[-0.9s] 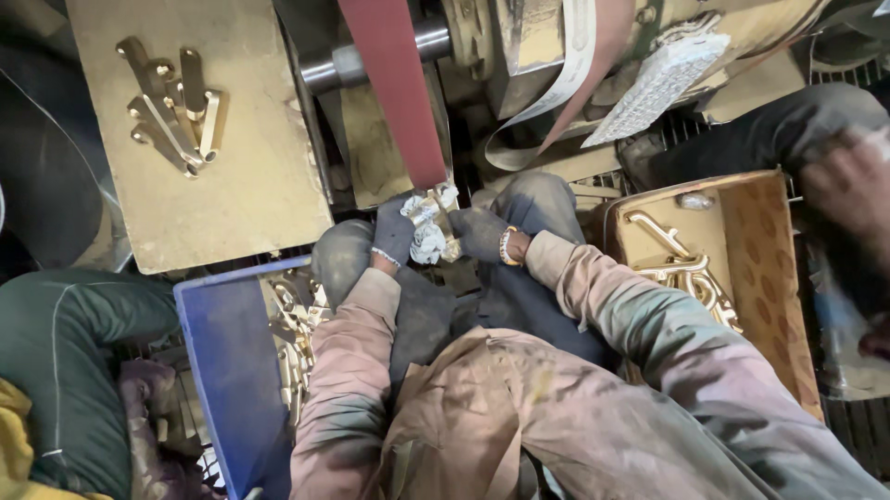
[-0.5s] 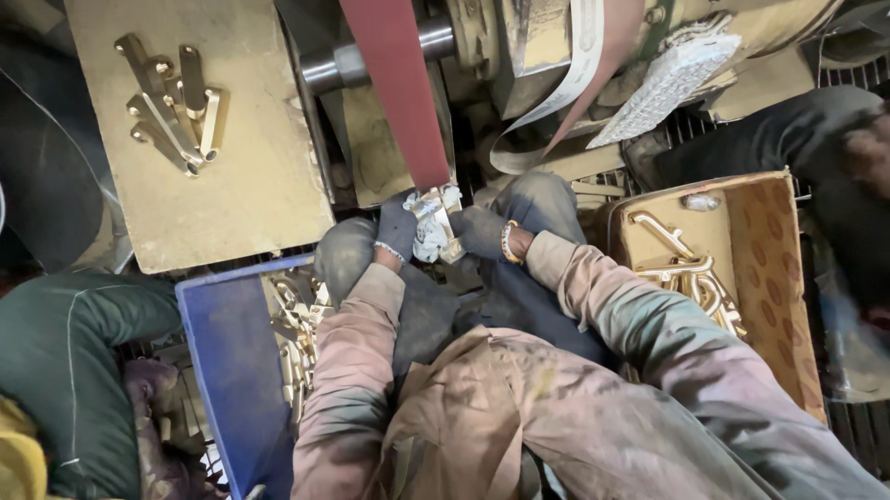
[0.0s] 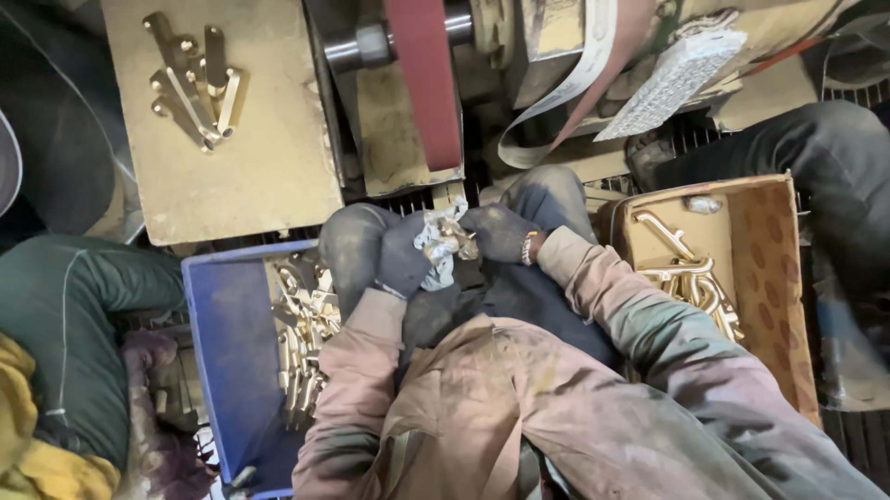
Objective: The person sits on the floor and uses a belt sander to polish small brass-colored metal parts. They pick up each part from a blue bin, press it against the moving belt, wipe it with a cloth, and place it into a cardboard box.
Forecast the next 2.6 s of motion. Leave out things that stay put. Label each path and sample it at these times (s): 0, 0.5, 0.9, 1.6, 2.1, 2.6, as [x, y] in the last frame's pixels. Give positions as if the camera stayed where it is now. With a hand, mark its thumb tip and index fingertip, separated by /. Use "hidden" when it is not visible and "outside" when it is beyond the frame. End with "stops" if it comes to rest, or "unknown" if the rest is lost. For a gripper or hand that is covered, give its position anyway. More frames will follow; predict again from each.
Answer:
brass lever handle: [451, 239] [432, 258] [390, 273] [316, 291] hidden hidden
light blue-grey cloth: [438, 256] [428, 278] [373, 303] [312, 321] [334, 342] [333, 334]
small cylindrical metal tool: hidden hidden [461, 257] [468, 243] stops
left hand: [452, 242]/[444, 214] [436, 261]/[431, 236] [357, 286]/[358, 264] [266, 311]/[278, 286] [329, 346]/[304, 347] [330, 339]/[313, 340]
right hand: [466, 242]/[463, 230] [456, 263]/[461, 251] [454, 258]/[441, 225] [462, 244]/[470, 226] stops

